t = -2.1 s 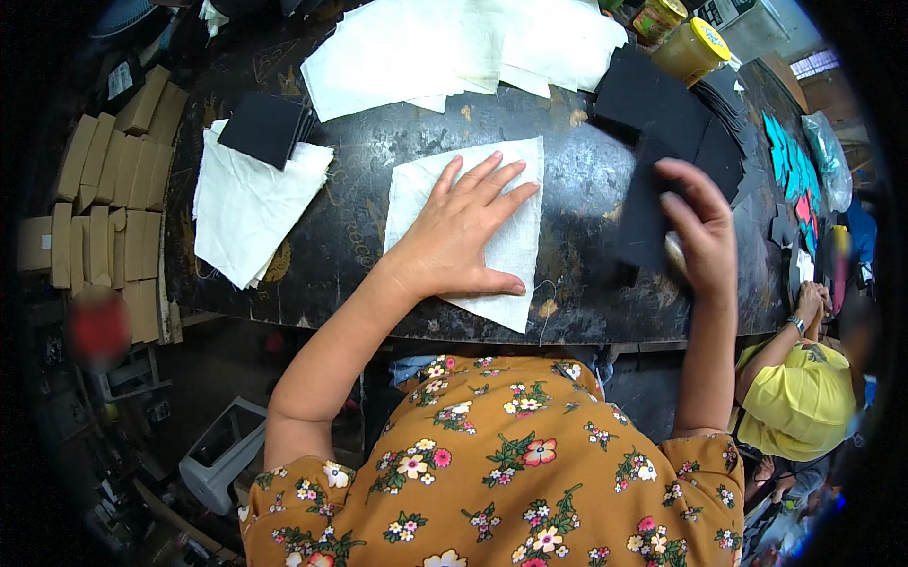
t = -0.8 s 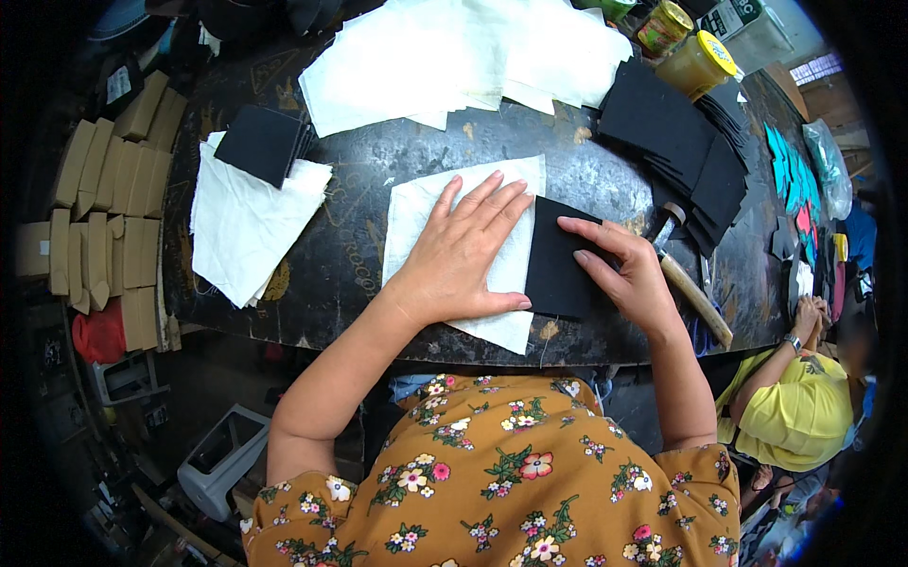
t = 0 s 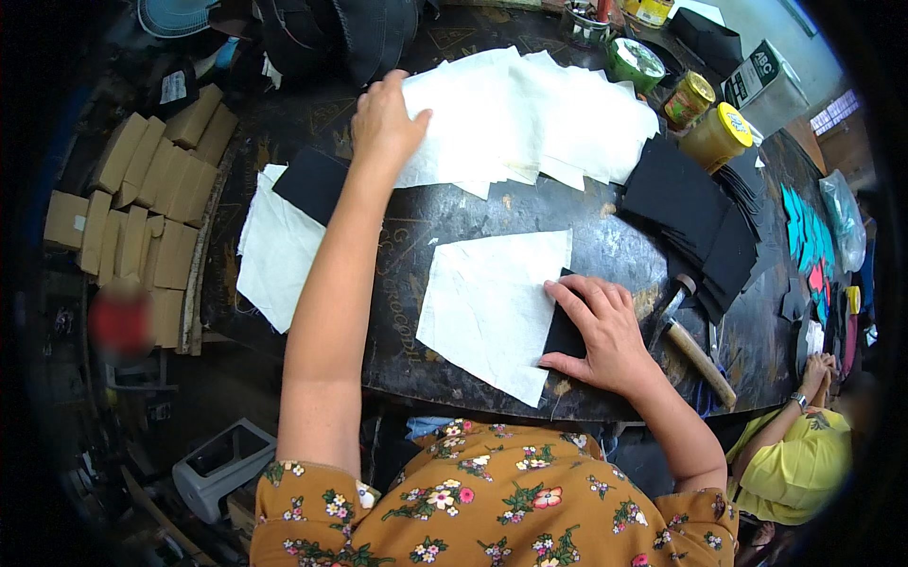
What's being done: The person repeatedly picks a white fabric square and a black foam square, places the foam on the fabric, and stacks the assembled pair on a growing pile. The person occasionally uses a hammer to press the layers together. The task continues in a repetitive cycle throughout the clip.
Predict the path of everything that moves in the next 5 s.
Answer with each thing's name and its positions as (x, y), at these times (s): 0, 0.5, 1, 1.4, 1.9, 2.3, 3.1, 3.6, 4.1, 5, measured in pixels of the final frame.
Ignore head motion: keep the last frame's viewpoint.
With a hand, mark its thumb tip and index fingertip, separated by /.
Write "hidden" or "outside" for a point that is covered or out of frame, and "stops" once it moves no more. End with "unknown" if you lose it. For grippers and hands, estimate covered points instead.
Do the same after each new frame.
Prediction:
black foam square: hidden hidden hidden hidden hidden hidden (739, 244) (751, 284) (588, 335) (582, 323)
black foam square: hidden hidden hidden hidden hidden hidden hidden (715, 297) (685, 338) (685, 338)
white fabric piece: (451, 128) (428, 129) (469, 147) (440, 202) (492, 313) stops
left hand: (433, 118)/(404, 80) (399, 100)/(386, 93) (437, 147)/(510, 115) (416, 258)/(486, 164) (508, 268)/(543, 238) (511, 261)/(538, 240) (526, 316)/(545, 263) (538, 357)/(551, 272) (533, 347)/(552, 266) (548, 363)/(551, 260)
right hand: (545, 359)/(554, 287) (561, 302)/(562, 249) (523, 224)/(511, 134) (528, 310)/(517, 202) (535, 374)/(550, 327) (531, 386)/(541, 336) (738, 246)/(756, 232) (754, 270)/(759, 243) (589, 320)/(595, 266) (587, 297)/(586, 268)

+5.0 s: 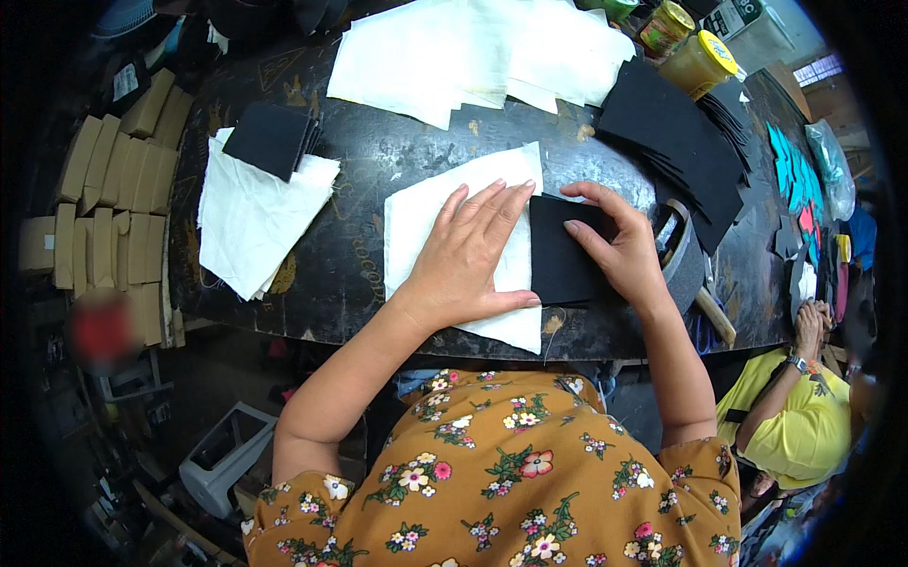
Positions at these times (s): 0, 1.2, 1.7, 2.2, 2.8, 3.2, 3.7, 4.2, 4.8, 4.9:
white fabric piece: (394, 65) (394, 65) (414, 65) (401, 51) (242, 144) (416, 228) (473, 246) (482, 251) (467, 247) (467, 247)
left hand: (534, 301)/(527, 187) (405, 59)/(391, 28) (411, 36)/(406, 20) (414, 28)/(429, 7) (203, 110)/(221, 70) (373, 173)/(395, 145) (489, 169)/(469, 163) (498, 162)/(485, 143) (516, 294)/(520, 200) (517, 302)/(521, 200)
right hand: (570, 226)/(566, 195) (519, 307)/(524, 220) (554, 238)/(544, 168) outside outside (509, 337)/(500, 287) (530, 305)/(549, 268) (512, 355)/(512, 327) (659, 323)/(693, 248) (670, 324)/(692, 261)

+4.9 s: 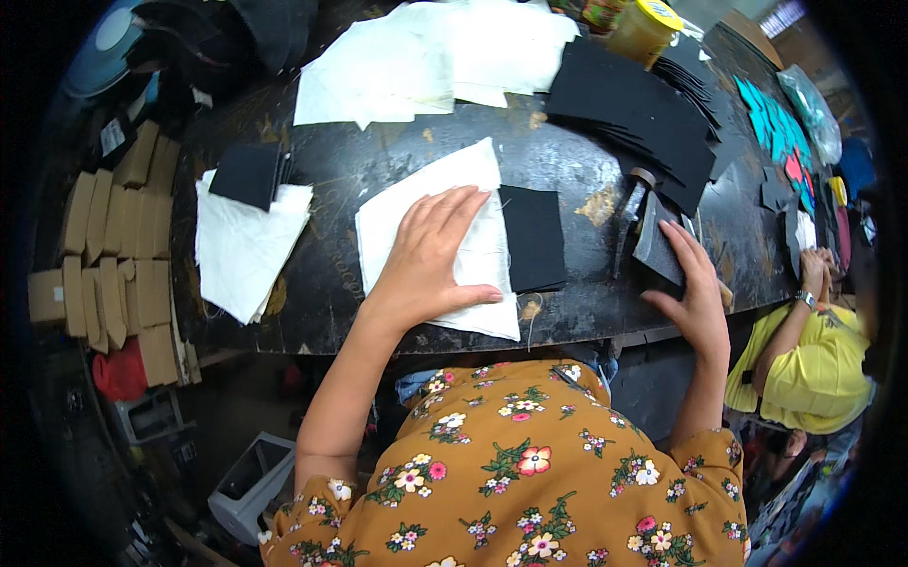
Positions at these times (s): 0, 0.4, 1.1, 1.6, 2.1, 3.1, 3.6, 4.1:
black foam square: (657, 241) (635, 199) (525, 228) (520, 225) (522, 228) (532, 221) stops
white fabric piece: hidden hidden hidden hidden hidden (404, 67) (444, 178) (453, 248)
left hand: (496, 293)/(482, 194) (508, 286)/(491, 180) (506, 280)/(480, 170) (509, 284)/(478, 168) (510, 283)/(496, 192) (368, 103)/(373, 92) (497, 236)/(505, 204) (464, 157)/(472, 144)
right hand: (660, 294)/(670, 226) (657, 217)/(668, 181) (560, 245)/(560, 175) (560, 251)/(534, 216) (555, 242)/(538, 201) (505, 202)/(487, 138) (495, 191)/(486, 164) (506, 256)/(497, 195)

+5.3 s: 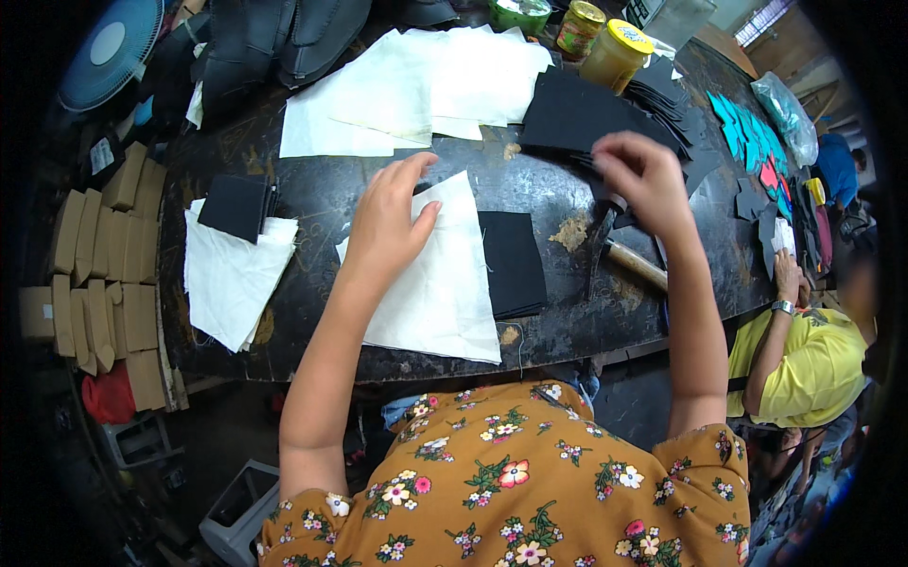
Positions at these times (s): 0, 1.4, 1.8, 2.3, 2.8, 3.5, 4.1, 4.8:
white fabric piece: hidden hidden hidden hidden hidden (384, 97) (392, 73) (340, 285)
left hand: (436, 200)/(433, 160) (471, 306)/(464, 262) (478, 305)/(462, 256) (485, 311)/(462, 248) (486, 313)/(482, 257) (374, 114)/(353, 95) (366, 69)/(341, 28) (302, 274)/(316, 162)
right hand: (592, 163)/(594, 154) (532, 270)/(517, 249) (537, 264)/(523, 241) (535, 296)/(514, 295) (526, 262)/(511, 234) (483, 285)/(475, 226) (464, 111)/(453, 86) (438, 254)/(414, 204)

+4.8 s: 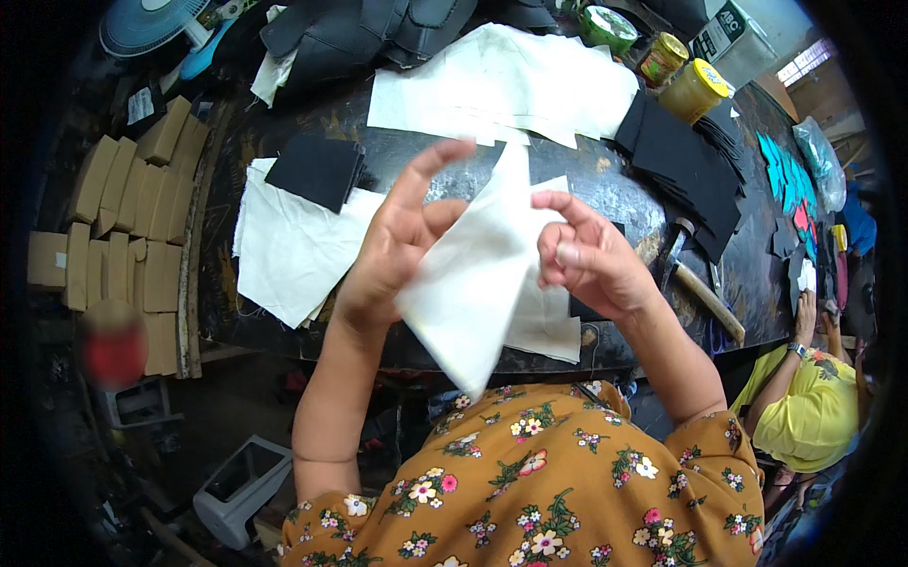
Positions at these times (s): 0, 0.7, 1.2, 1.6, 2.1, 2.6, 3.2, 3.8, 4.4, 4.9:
black foam square: hidden hidden hidden hidden hidden (662, 144) (659, 142) (632, 259) (610, 262) (608, 262)
white fabric piece: (475, 269) (500, 311) (518, 271) (518, 257) (511, 271) stops
left hand: (451, 253)/(455, 139) (506, 309)/(505, 236) (500, 232)/(488, 194) (489, 234)/(479, 184) (473, 251)/(461, 201) (489, 232)/(465, 188) (535, 205)/(541, 187) (540, 258)/(552, 235) (567, 300)/(558, 257) (570, 307)/(563, 245)
right hand: (563, 253)/(528, 200) (542, 311)/(549, 232) (569, 320)/(570, 261) (576, 312)/(592, 238) (566, 324)/(579, 255) (672, 159)/(687, 131) (667, 136)/(677, 129) (645, 244)/(630, 224) (611, 265)/(601, 246) (604, 257)/(593, 232)

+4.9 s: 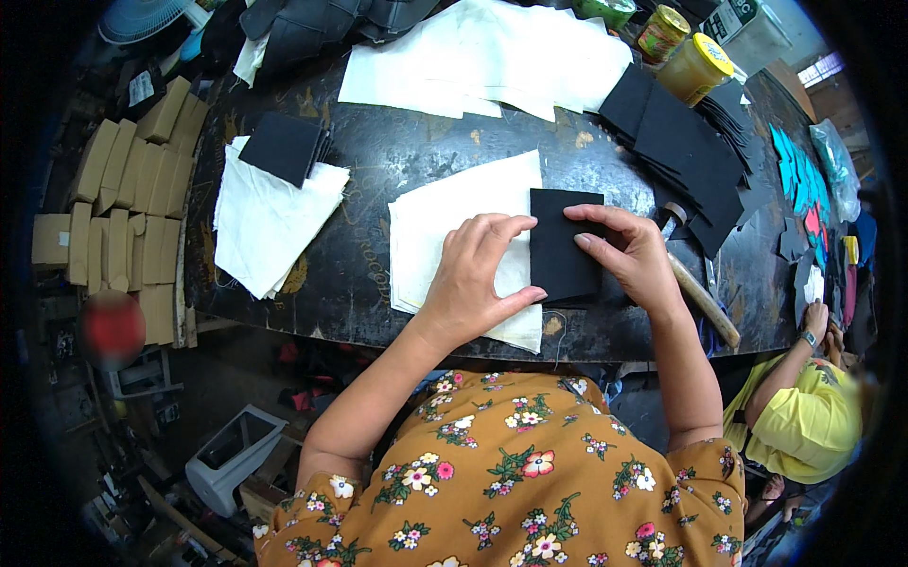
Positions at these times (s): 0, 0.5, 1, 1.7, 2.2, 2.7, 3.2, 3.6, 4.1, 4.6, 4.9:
black foam square: (566, 244) (557, 244) (589, 249) stops
black foam square: hidden hidden hidden hidden hidden hidden hidden (672, 132) (667, 132) (696, 145) (659, 188)
white fabric piece: hidden (501, 54) (507, 53) outside (488, 149) (491, 262) (479, 254) stops
left hand: (539, 292)/(530, 224) (538, 294)/(534, 237) (505, 85)/(514, 71) outside (538, 259)/(571, 231) (484, 206)/(493, 169) (480, 190)/(475, 169) (472, 193)/(468, 148) (494, 233)/(496, 191) (539, 311)/(538, 221) (536, 316)/(541, 219)
right hand: (578, 240)/(568, 212) (565, 251)/(556, 211) (628, 230)/(628, 203) (530, 128)/(539, 68) (596, 176)/(536, 175) (527, 302)/(528, 234) (545, 328)/(563, 243) (684, 146)/(699, 126) (668, 134)/(698, 100) (717, 122)/(720, 108) (667, 197)/(670, 146)

